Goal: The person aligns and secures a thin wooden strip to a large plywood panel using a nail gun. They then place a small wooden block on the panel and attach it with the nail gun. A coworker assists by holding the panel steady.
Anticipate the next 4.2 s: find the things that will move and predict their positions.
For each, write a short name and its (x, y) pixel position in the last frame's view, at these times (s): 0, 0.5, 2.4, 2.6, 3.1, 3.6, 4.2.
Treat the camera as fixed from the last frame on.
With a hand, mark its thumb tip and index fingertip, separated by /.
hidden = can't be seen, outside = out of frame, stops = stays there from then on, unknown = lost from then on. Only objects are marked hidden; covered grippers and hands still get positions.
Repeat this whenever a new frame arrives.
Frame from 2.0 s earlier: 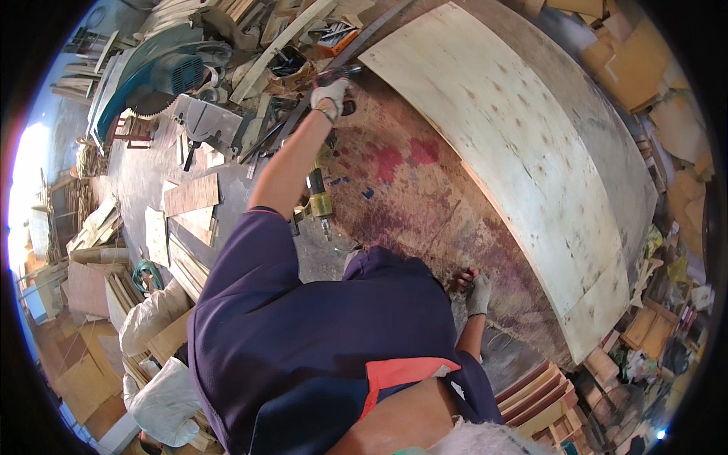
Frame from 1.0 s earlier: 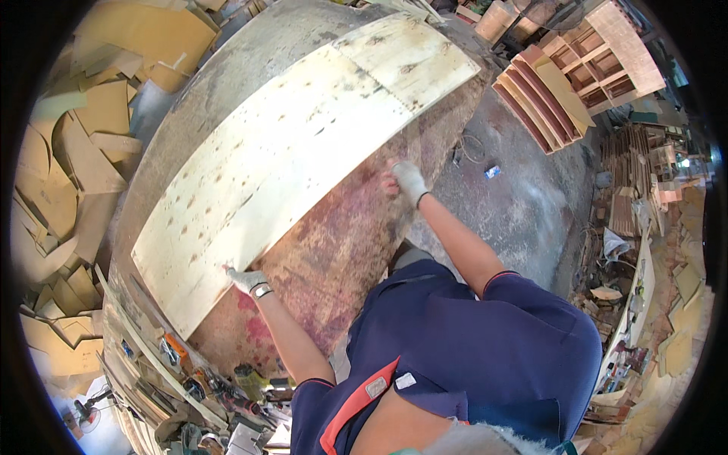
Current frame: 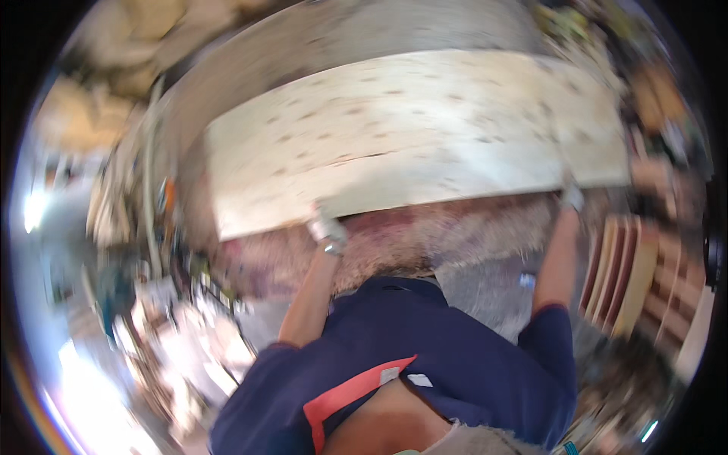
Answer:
large pale plywood panel: (415, 131) (368, 132) (366, 152) stops
long thin wooden strip: (149, 182) (149, 182) (443, 276) (440, 290) (421, 259) (395, 243) (331, 182)
left hand: (316, 201)/(321, 200) (331, 220)/(335, 227) (278, 281)/(274, 268) (272, 272)/(267, 266) (250, 256)/(247, 250) (275, 269)/(265, 264) (278, 226)/(270, 233)
right hand: (569, 170)/(562, 175) (497, 153)/(526, 154) (469, 271)/(455, 271) (445, 287)/(431, 286) (365, 264)/(356, 264) (342, 248)/(339, 263) (357, 250)/(359, 244)

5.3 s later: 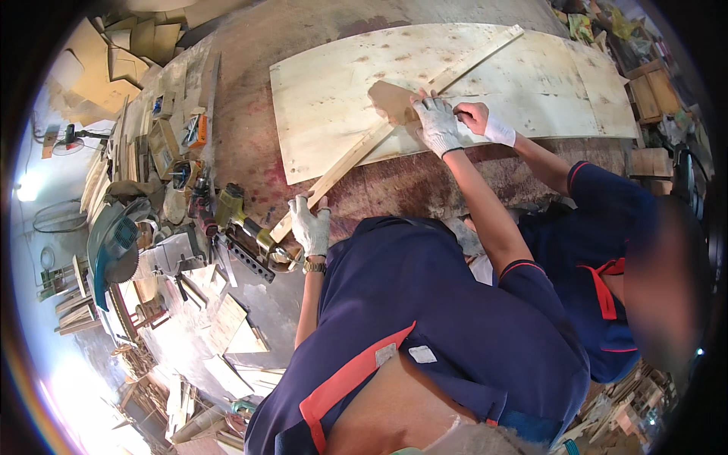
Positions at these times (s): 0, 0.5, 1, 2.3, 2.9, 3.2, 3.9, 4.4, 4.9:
torn piece of brown sandpaper: (394, 102) (382, 126) (401, 141) (425, 151) (431, 140) (426, 147) (415, 142) (414, 142) (413, 151)
left hand: (324, 199)/(309, 195) (326, 158)/(325, 143) (369, 148)/(371, 126) (412, 136)/(415, 127) (418, 124)/(423, 112) (394, 125)/(410, 118) (392, 148)/(391, 120) (402, 157)/(396, 133) (399, 164)/(392, 145)
right hand: (422, 124)/(415, 99) (411, 132)/(402, 132) (400, 146)/(399, 146) (429, 136)/(428, 130) (440, 136)/(434, 124) (429, 124)/(430, 121) (438, 131)/(438, 106) (414, 156)/(425, 115) (409, 160)/(418, 136)

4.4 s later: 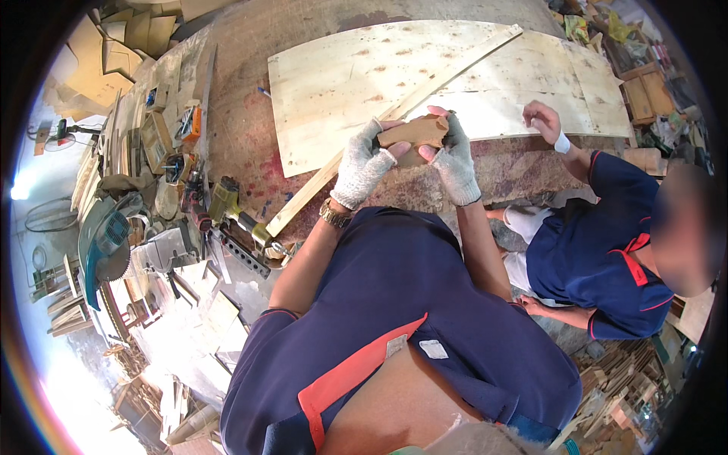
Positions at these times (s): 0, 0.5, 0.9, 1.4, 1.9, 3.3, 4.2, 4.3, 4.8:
torn piece of brown sandpaper: (413, 136) (412, 145) (412, 151) (391, 151) (397, 163) (403, 165) (396, 163) (387, 163) (237, 290)
left hand: (407, 148)/(400, 125) (403, 156)/(396, 137) (400, 164)/(395, 138) (364, 143)/(388, 134) (382, 168)/(391, 143) (392, 176)/(393, 162) (399, 183)/(394, 167) (389, 184)/(386, 172) (245, 290)/(246, 290)
right hand: (419, 148)/(430, 108) (414, 152)/(421, 129) (415, 158)/(420, 143) (404, 170)/(403, 160) (403, 186)/(407, 178) (415, 168)/(411, 160) (410, 172)/(409, 165) (402, 172)/(399, 161) (352, 178)/(351, 177)

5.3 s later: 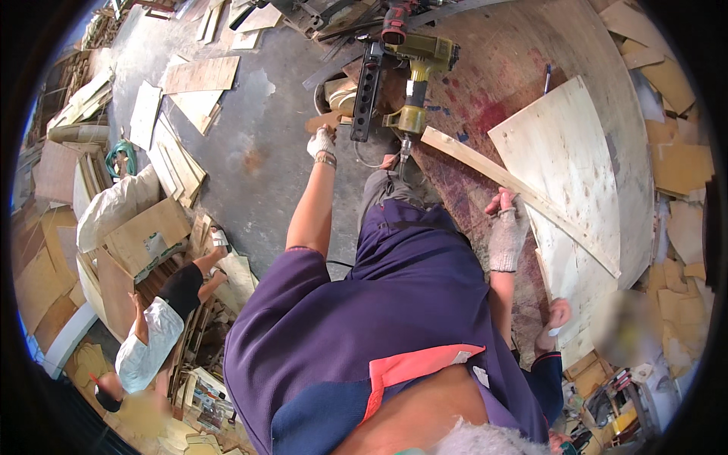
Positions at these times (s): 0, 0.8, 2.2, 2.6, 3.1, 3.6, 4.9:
long thin wooden strip: (529, 196) (529, 196) (541, 198) (534, 240) (504, 264) (503, 242) (514, 227)
left hand: (324, 123)/(323, 128) (388, 97)/(372, 85) (484, 179)/(492, 165) (491, 215)/(489, 201) (485, 226)/(489, 213) (423, 94)/(412, 81) (479, 133)/(471, 124)
right hand: (506, 193)/(499, 190) (497, 217)/(497, 215) (518, 265)/(517, 259) (535, 287)/(537, 278) (547, 321)/(544, 307) (536, 309)/(531, 301) (545, 280)/(538, 272)

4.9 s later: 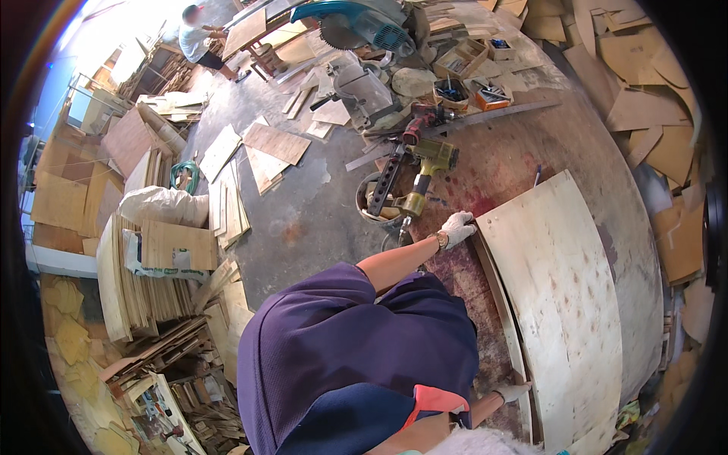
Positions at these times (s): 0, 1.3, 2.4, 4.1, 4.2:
long thin wooden strip: (511, 336) (515, 334) (519, 344) (518, 353) (519, 353)
left hand: (474, 229)/(470, 222) (456, 207)/(459, 204) (462, 196)/(464, 198) (449, 181)/(447, 184) (449, 181)/(447, 183)
right hand: (534, 381)/(529, 377) (525, 374)/(518, 370) (529, 395)/(521, 392) (543, 428)/(548, 418) (542, 429)/(547, 419)

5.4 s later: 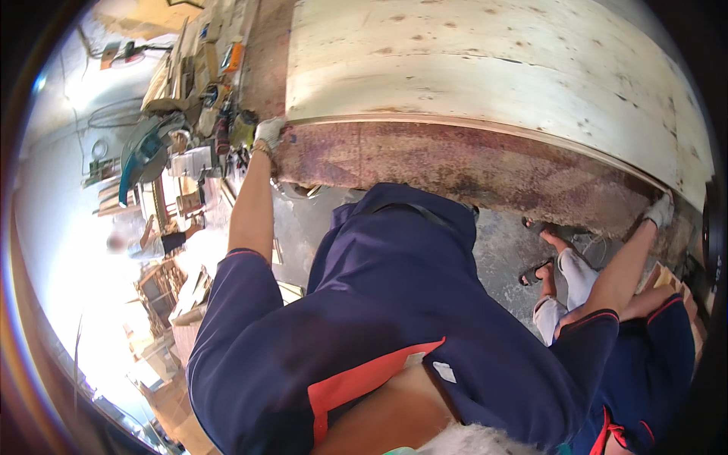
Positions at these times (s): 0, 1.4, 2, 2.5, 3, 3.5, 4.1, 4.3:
large pale plywood panel: (500, 63) (500, 63) (500, 63) (500, 63) (500, 63) (485, 51) (553, 75) (553, 75)
long thin wooden strip: (478, 124) (489, 102) (489, 102) (489, 102) (489, 102) (475, 112) (509, 148) (503, 149)
left hand: (285, 116)/(288, 118) (336, 189)/(326, 177) (349, 318)/(347, 317) (339, 276)/(337, 267) (299, 126)/(304, 125) (303, 107)/(308, 110) (281, 117)/(285, 124) (279, 118)/(284, 126)

